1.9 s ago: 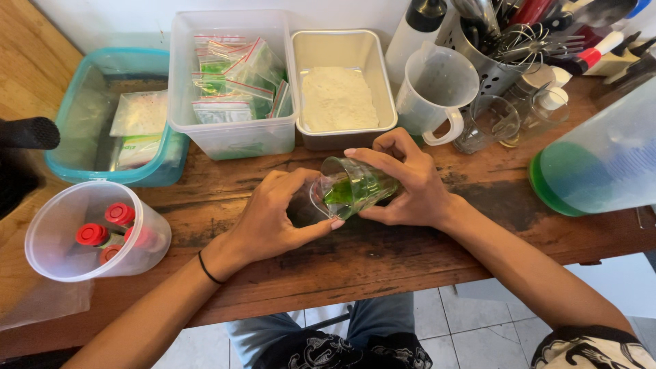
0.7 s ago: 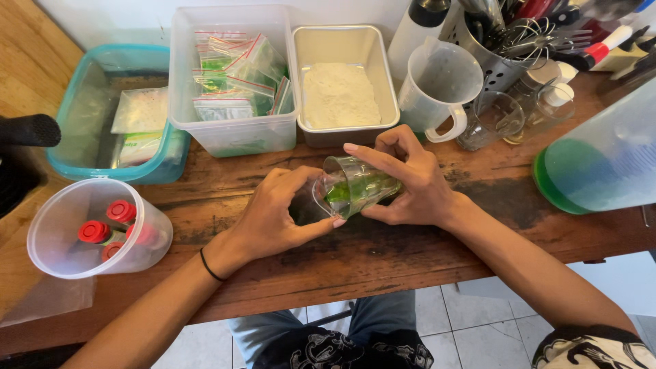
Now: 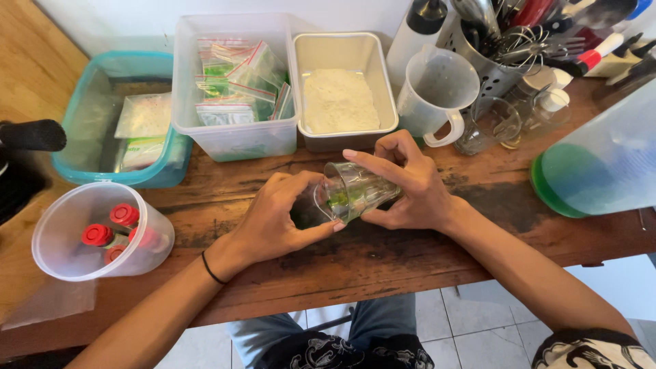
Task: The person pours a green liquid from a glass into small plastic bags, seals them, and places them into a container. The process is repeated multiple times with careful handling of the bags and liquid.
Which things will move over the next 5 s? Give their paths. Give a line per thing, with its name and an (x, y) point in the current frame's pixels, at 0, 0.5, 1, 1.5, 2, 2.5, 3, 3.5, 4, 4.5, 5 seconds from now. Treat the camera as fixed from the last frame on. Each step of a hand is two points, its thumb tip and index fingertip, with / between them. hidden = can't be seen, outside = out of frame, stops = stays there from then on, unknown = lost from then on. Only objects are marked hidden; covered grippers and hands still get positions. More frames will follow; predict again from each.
clear drinking glass: (362, 190) (362, 189) (362, 188) (362, 190) (363, 190) (361, 191) (360, 191) (360, 191) (361, 190) (352, 174) (385, 183)
small zip bag with green liquid: (316, 206) (315, 205) (313, 205) (315, 205) (314, 207) (314, 207) (312, 208) (313, 208) (313, 207) (306, 199) (298, 204)
left hand: (340, 227)/(330, 185) (340, 228)/(332, 185) (340, 228)/(332, 185) (340, 229)/(333, 187) (339, 229)/(331, 185) (341, 228)/(333, 186) (339, 227)/(330, 186) (340, 227)/(332, 187) (340, 227)/(331, 187) (334, 220)/(321, 184) (325, 230)/(309, 183)
right hand: (353, 198)/(350, 154) (353, 198)/(349, 153) (354, 198)/(348, 152) (355, 199)/(349, 153) (348, 202)/(347, 154) (346, 201)/(348, 155) (344, 200)/(346, 157) (344, 198)/(347, 158) (346, 194)/(347, 161) (342, 193)/(354, 144) (360, 204)/(377, 171)

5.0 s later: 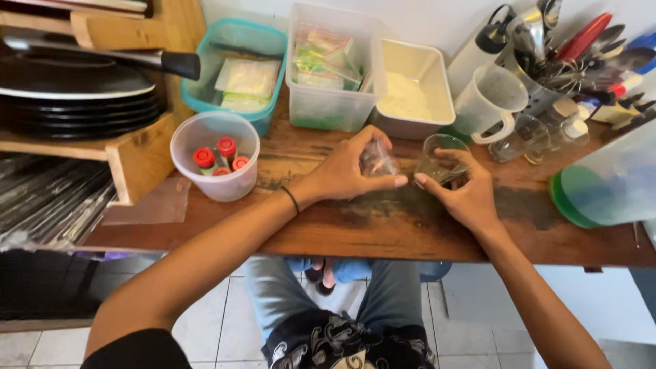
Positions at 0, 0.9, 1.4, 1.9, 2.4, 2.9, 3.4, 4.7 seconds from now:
clear drinking glass: (443, 162) (460, 157) (462, 158) (462, 153) (474, 143) stops
small zip bag with green liquid: (377, 162) (385, 165) (384, 164) (391, 158) (389, 159) (376, 150) (381, 157) (384, 162)
left hand: (400, 184)/(387, 147) (393, 148)/(396, 138) (390, 142)/(391, 137) (397, 136)/(399, 134) (390, 136)/(390, 132) (383, 130)/(382, 128) (389, 140)/(387, 139) (394, 146)/(390, 142)
right hand: (419, 176)/(437, 152) (439, 176)/(472, 147) (442, 177)/(481, 161) (441, 175)/(464, 185) (429, 188)/(432, 189) (394, 138)/(377, 136) (400, 140)/(391, 156) (401, 146)/(396, 147)

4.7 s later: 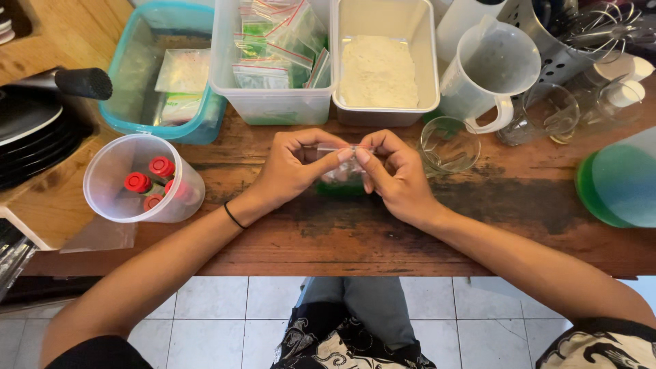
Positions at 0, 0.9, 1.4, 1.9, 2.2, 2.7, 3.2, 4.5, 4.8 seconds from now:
left hand: (350, 152)/(349, 144) (342, 145)/(344, 149) (346, 152)/(346, 152) (344, 149)/(347, 148) (351, 158)/(352, 150) (337, 141)/(343, 142) (342, 145)/(341, 144) (335, 147)/(345, 152) (336, 146)/(348, 153)

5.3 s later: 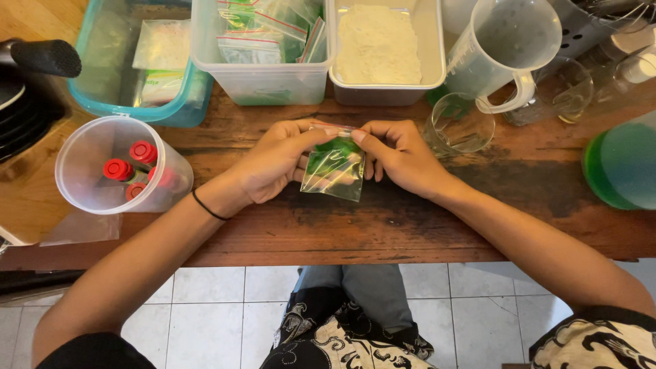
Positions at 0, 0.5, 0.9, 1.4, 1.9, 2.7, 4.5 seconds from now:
small zip bag with green liquid: (334, 164) (336, 166) (337, 164) (339, 160) (340, 127) (336, 132) outside
left hand: (341, 131)/(351, 137) (338, 133)/(346, 136) (339, 132)/(347, 134) (332, 127)/(343, 132) (323, 112)/(335, 100) (332, 122)/(341, 111) (321, 125)/(313, 124)
right hand: (357, 134)/(351, 151) (358, 134)/(349, 148) (359, 131)/(349, 146) (358, 130)/(352, 144) (343, 154)/(342, 152) (349, 143)/(343, 156) outside

